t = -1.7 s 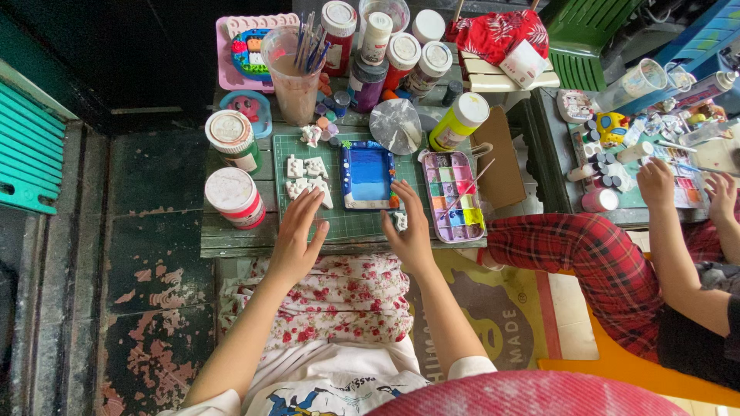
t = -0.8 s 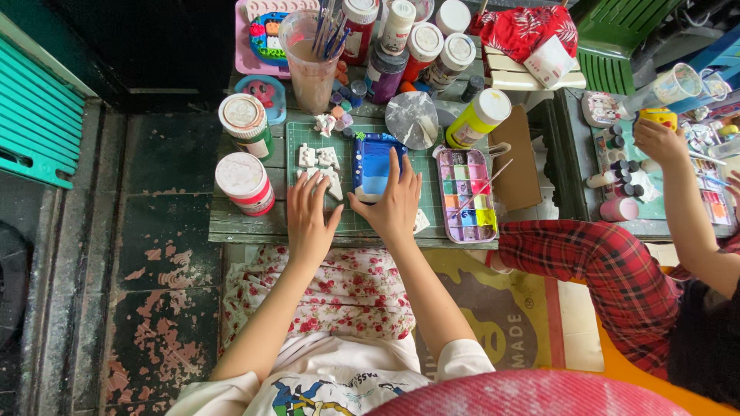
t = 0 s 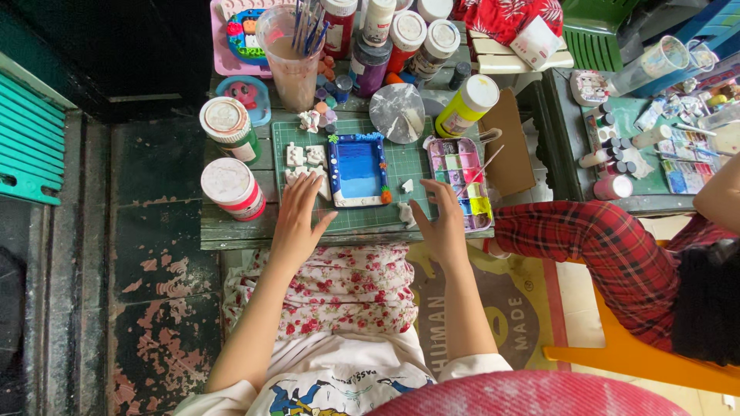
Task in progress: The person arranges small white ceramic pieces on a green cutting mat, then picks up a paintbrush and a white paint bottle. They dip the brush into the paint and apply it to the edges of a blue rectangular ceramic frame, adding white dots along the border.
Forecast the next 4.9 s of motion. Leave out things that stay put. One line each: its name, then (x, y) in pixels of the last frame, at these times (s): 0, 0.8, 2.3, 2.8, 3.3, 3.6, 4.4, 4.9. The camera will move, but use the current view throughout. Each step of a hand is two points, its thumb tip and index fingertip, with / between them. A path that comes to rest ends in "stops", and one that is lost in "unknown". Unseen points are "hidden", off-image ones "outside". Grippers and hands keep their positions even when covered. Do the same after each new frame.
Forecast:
white embossed ceramic piece: (407, 214) (428, 197) (357, 210) (326, 218) (323, 220) (324, 218) (325, 209) (322, 211)
tiny white ceramic piece: (407, 186) (407, 186) (308, 218) (305, 220) (302, 224) hidden hidden hidden
left hand: (335, 214)/(319, 176) (351, 214)/(334, 174) (299, 219)/(310, 205) (320, 210)/(325, 209) (316, 215)/(312, 208) (329, 232)/(313, 207) (323, 221)/(314, 203) (312, 217)/(300, 198)
right hand: (409, 205)/(423, 181) (420, 205)/(437, 187) (368, 223)/(377, 183) (323, 238)/(344, 198) (334, 236)/(338, 210) (334, 231)/(339, 201) (341, 223)/(342, 193) (328, 204)/(332, 186)

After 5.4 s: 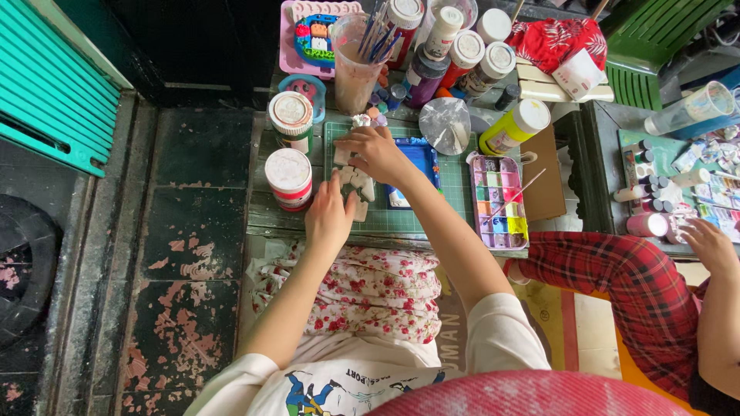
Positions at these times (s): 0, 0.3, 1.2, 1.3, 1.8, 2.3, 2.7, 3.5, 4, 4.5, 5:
white embossed ceramic piece: (360, 209) (360, 209) (360, 209) (360, 209) (360, 209) (360, 209) (360, 209) (360, 209) (355, 207) (340, 209) (340, 207)
left hand: (354, 194)/(334, 169) (351, 198)/(335, 177) (356, 175)/(342, 149) (354, 169)/(342, 140) (344, 159)/(345, 151) (343, 164)/(338, 142) (346, 198)/(331, 172) (353, 201)/(333, 181) (355, 219)/(341, 199) (340, 223)/(331, 194) (334, 219)/(324, 196)
right hand: (351, 164)/(338, 145) (349, 163)/(344, 147) (366, 166)/(366, 148) (365, 161)/(364, 143) (359, 165)/(359, 148) (358, 165)/(357, 145) (366, 188)/(369, 166) (360, 193)/(375, 177) (373, 213)/(359, 173) (363, 217)/(361, 183) (373, 198)/(365, 178)

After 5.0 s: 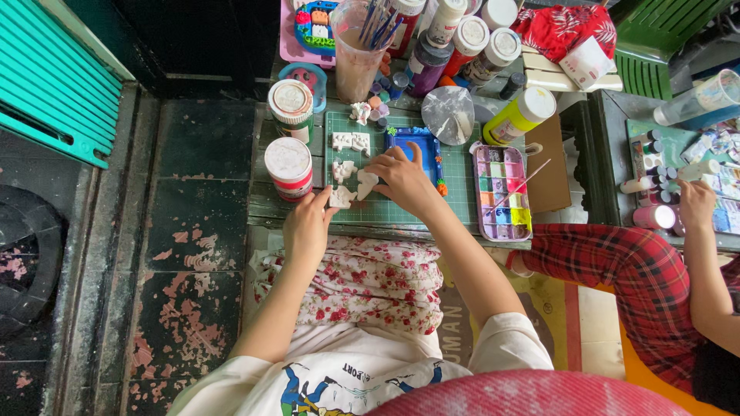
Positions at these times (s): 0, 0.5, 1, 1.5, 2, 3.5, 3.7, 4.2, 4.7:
white jagged ceramic piece: (343, 170) (343, 171) (343, 157) stops
white embossed ceramic piece: (341, 198) (342, 196) (343, 187) (343, 184) (342, 182) stops
left hand: (336, 210)/(326, 187) (348, 206)/(328, 188) (350, 197)/(331, 181) (348, 194)/(329, 178) (345, 192)/(328, 176) (343, 191)/(327, 176) (344, 190)/(326, 170) (354, 201)/(347, 186) (351, 199)/(350, 191)
right hand: (375, 189)/(367, 169) (349, 181)/(347, 162) (354, 164)/(353, 152) (365, 204)/(376, 165) (363, 198)/(372, 159) (366, 195)/(382, 175) (367, 194)/(378, 173) (390, 189)/(385, 166) (406, 213)/(405, 204)

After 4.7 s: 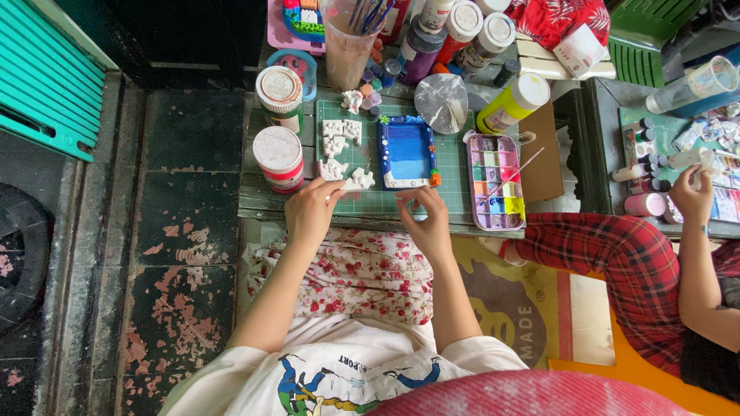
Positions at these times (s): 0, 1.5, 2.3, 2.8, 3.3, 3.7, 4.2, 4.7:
tiny white ceramic piece: hidden (334, 207) (323, 202) (320, 203) (322, 203) (325, 196) (330, 188) (334, 184)
left hand: (344, 191)/(343, 183) (350, 203)/(344, 183) (347, 185)/(342, 190) (345, 191)/(344, 191) (341, 191)/(333, 184) (336, 190)/(340, 166) (340, 197)/(325, 164) (337, 194)/(337, 172)
right hand: (400, 204)/(399, 194) (369, 201)/(374, 193) (375, 193)/(368, 184) (379, 188)/(378, 174) (378, 174)/(376, 165) (369, 162)/(368, 150) (354, 194)/(364, 154) (356, 191)/(354, 158)

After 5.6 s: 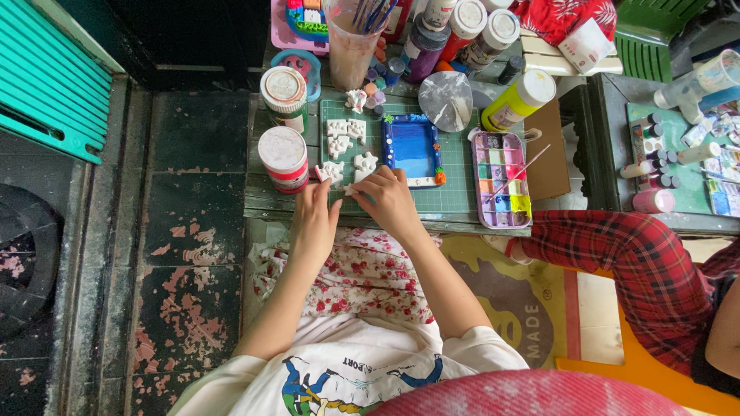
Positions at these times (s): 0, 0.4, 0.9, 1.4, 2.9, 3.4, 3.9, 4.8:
left hand: (339, 202)/(326, 179) (350, 205)/(333, 172) (352, 203)/(342, 168) (362, 209)/(357, 176) (355, 188)/(347, 170) (360, 188)/(362, 166) (360, 186)/(363, 171) (359, 198)/(357, 183)
right hand: (356, 195)/(355, 187) (358, 183)/(356, 177) (370, 177)/(372, 159) (371, 175)/(364, 159) (371, 184)/(359, 155) (352, 139)/(358, 124) (363, 143)/(353, 125) (338, 157)/(338, 142)

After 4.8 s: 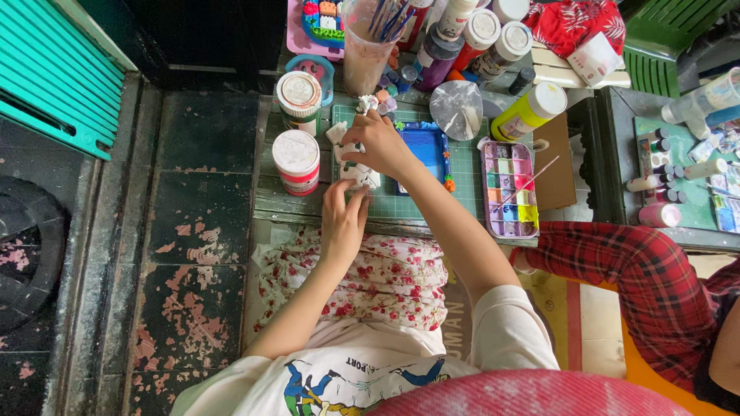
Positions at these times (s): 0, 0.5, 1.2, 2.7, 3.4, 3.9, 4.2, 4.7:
left hand: (365, 203)/(364, 187) (371, 201)/(372, 180) (379, 205)/(374, 180) (384, 191)/(360, 157) (385, 191)/(354, 160) (383, 192)/(355, 161) stops
right hand: (346, 161)/(347, 146) (347, 163)/(345, 144) (350, 162)/(349, 148) (374, 156)/(365, 144) (369, 152)/(362, 139) (362, 144)/(356, 128) (341, 148)/(334, 129) (402, 123)/(404, 104)

